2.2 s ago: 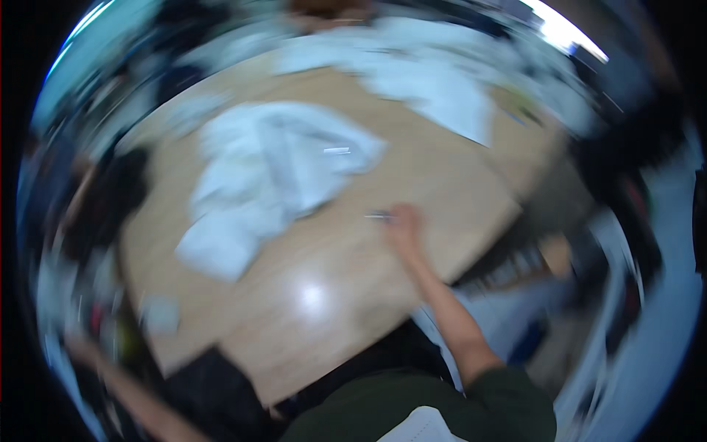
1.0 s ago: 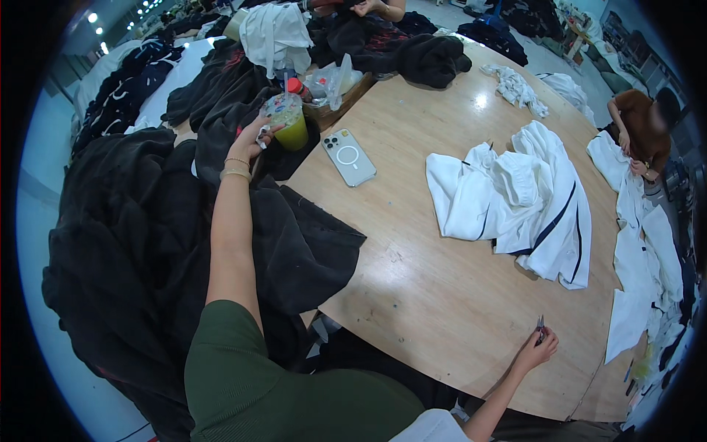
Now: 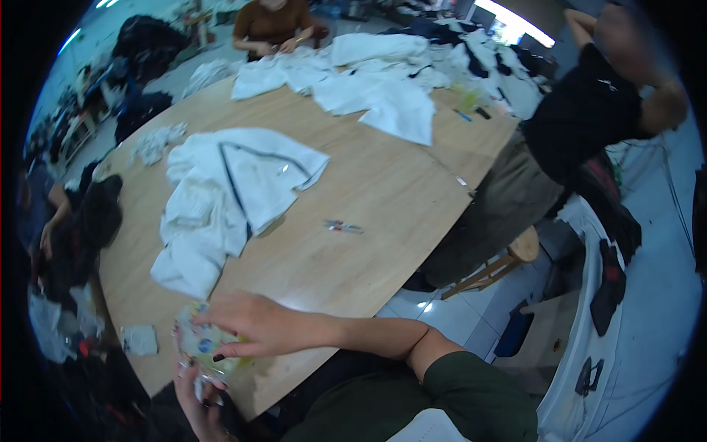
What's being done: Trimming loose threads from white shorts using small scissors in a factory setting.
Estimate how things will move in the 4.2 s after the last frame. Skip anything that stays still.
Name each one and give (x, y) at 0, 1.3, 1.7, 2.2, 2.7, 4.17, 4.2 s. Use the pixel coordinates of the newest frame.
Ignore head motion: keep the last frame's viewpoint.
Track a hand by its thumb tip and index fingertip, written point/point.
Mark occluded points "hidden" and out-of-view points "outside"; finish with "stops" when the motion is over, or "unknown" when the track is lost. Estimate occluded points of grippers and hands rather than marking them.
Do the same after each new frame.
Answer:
lidded plastic cup of green drink with straw: (212, 340) (281, 334) (276, 327) (287, 352) (294, 368) stops
crumpled white tissue: (205, 387) (251, 370) (232, 371) (226, 397) (225, 410) stops
left hand: (188, 365)/(184, 347) (256, 356)/(239, 314) (243, 353)/(219, 303) (244, 385)/(226, 327) (247, 410)/(236, 352) stops
right hand: (221, 348)/(207, 319) (307, 333)/(294, 319) (400, 421)/(393, 427) (406, 424)/(389, 431) (406, 431)/(385, 441) (407, 429)/outside (406, 429)/outside

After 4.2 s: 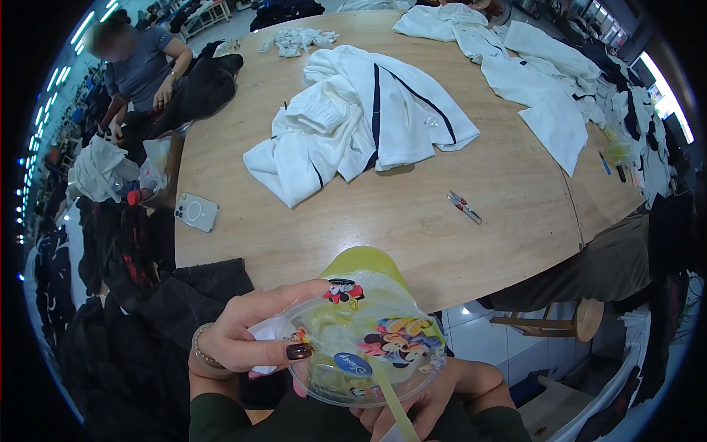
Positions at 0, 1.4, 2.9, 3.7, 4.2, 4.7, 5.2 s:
lidded plastic cup of green drink with straw: (365, 329) (400, 335) (345, 257) (115, 262) (142, 233) stops
crumpled white tissue: (266, 340) (270, 347) (245, 273) (124, 272) (149, 243) (157, 270) (319, 237)
left hand: (287, 355)/(319, 285) (300, 357)/(320, 280) (260, 243)/(269, 219) (110, 258)/(100, 247) (137, 233)/(130, 230) (139, 263)/(140, 258) (312, 228)/(312, 209)
right hand: outside outside (492, 425)/(479, 436) (412, 296)/(404, 299) (396, 290)/(391, 294) (375, 297)/(370, 300) (334, 247)/(335, 235)

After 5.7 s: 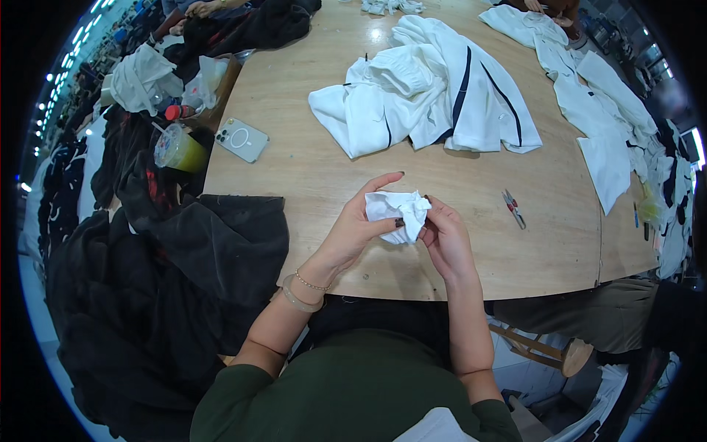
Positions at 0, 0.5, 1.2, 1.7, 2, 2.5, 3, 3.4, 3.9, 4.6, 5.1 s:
crumpled white tissue: (399, 215) (401, 242) (404, 269) (409, 269) (403, 279) (148, 137) (156, 136) hidden hidden hidden hidden
left hand: (395, 215)/(398, 183) (134, 128)/(131, 124) (400, 283)/(423, 263) (406, 286)/(426, 266) (399, 288)/(412, 275) (145, 134)/(151, 127) (149, 136)/(148, 135) (160, 111)/(149, 108) (161, 109)/(161, 117) (282, 41)/(266, 42) (265, 44)/(246, 43)
right hand: (428, 199)/(414, 200) (465, 226)/(455, 226) (490, 241)/(482, 240) (494, 244)/(485, 242) (488, 241)/(481, 238) (491, 233)/(484, 233) (489, 231)/(483, 231) (492, 233)/(486, 232) (473, 235)/(464, 234) (469, 232)/(458, 233) (470, 233)/(459, 237)

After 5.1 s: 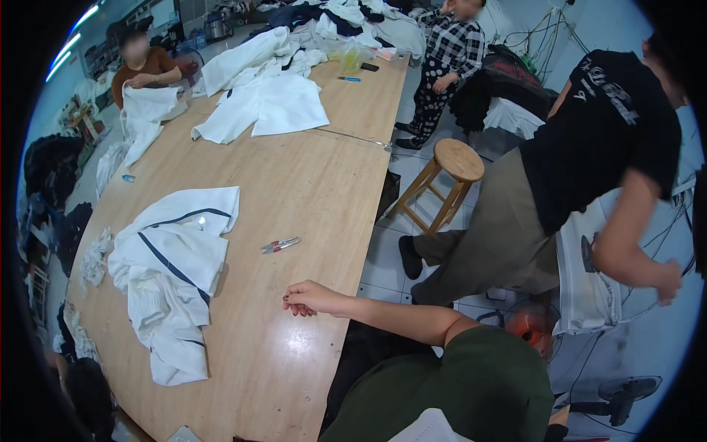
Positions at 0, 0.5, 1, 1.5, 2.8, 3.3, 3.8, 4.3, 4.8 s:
small red and silver thread snips: (281, 244) (281, 244) (282, 247) (293, 236) (196, 244) (276, 111) (263, 184) (259, 241) (258, 283)
white drawstring shorts with navy stripes: (166, 323) (166, 323) (166, 323) (112, 278) (125, 305) (194, 300) (262, 347) (297, 300) (289, 339)
right hand: (286, 299)/(288, 309) (306, 266)/(303, 264) (290, 250)/(287, 238) (295, 241)/(295, 235) (194, 252)/(174, 252) (261, 124)/(257, 130) (368, 183)/(357, 191) (280, 105)/(269, 109) (258, 289)/(249, 292)

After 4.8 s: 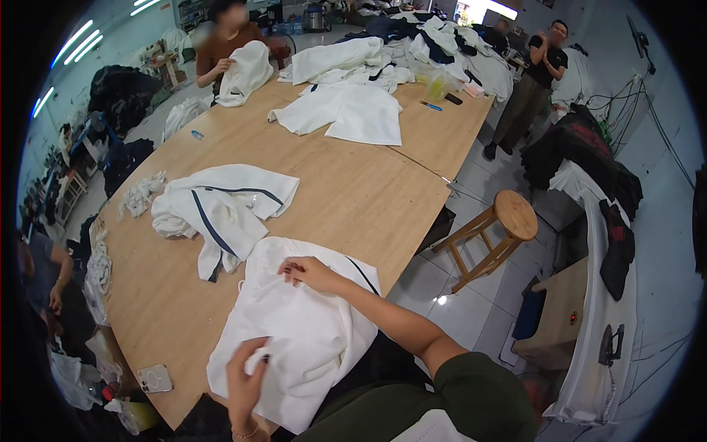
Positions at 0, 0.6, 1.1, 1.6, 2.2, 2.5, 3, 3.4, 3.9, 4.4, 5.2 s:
small red and silver thread snips: (291, 270) (309, 284) (309, 269) (313, 272) (315, 295) (308, 304) (303, 299) (293, 278) (222, 303) (197, 331) (185, 355)
white drawstring shorts with navy stripes: (298, 329) (291, 331) (291, 331) (301, 336) (303, 341) (301, 340) (302, 341) (300, 338) (301, 318) (320, 317) (325, 309)
left hand: (264, 363)/(264, 346) (367, 409)/(378, 417) (334, 393)/(341, 398) (249, 316)/(238, 313) (278, 329)/(281, 321) (278, 324)/(277, 314) (279, 319)/(273, 309) (276, 318)/(271, 309) (254, 324)/(246, 320) (274, 315)/(270, 313) (267, 305)/(264, 308)
right hand: (288, 276)/(279, 275) (307, 285)/(300, 284) (308, 270)/(301, 271) (309, 273)/(303, 276) (298, 306)/(293, 303) (290, 311)/(282, 304) (285, 302)/(277, 295) (282, 282)/(279, 282) (221, 312)/(222, 305) (201, 341)/(195, 332) (188, 363)/(186, 356)

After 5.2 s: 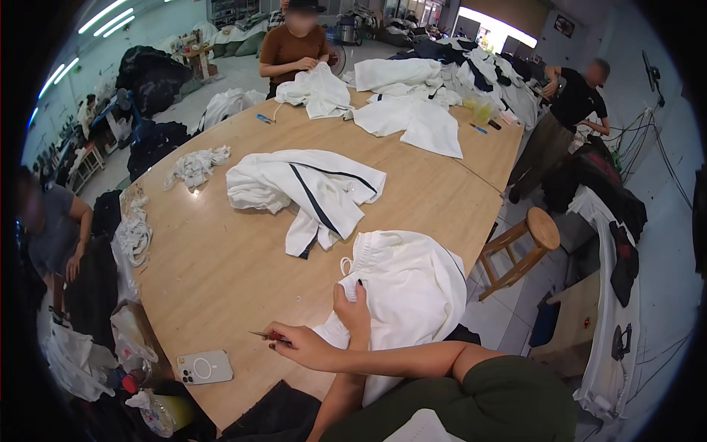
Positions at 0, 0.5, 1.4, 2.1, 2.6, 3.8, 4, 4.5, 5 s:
small red and silver thread snips: (268, 337) (292, 344) (301, 336) (300, 338) (301, 338) (298, 338) (298, 339) (299, 341) (348, 343)
right hand: (273, 346)/(269, 338) (283, 351)/(291, 351) (289, 346)/(292, 352) (289, 346)/(297, 354) (289, 347)/(295, 356) (287, 351)/(290, 356) (287, 352)/(289, 356) (287, 354)/(290, 357) (347, 355)/(334, 346)

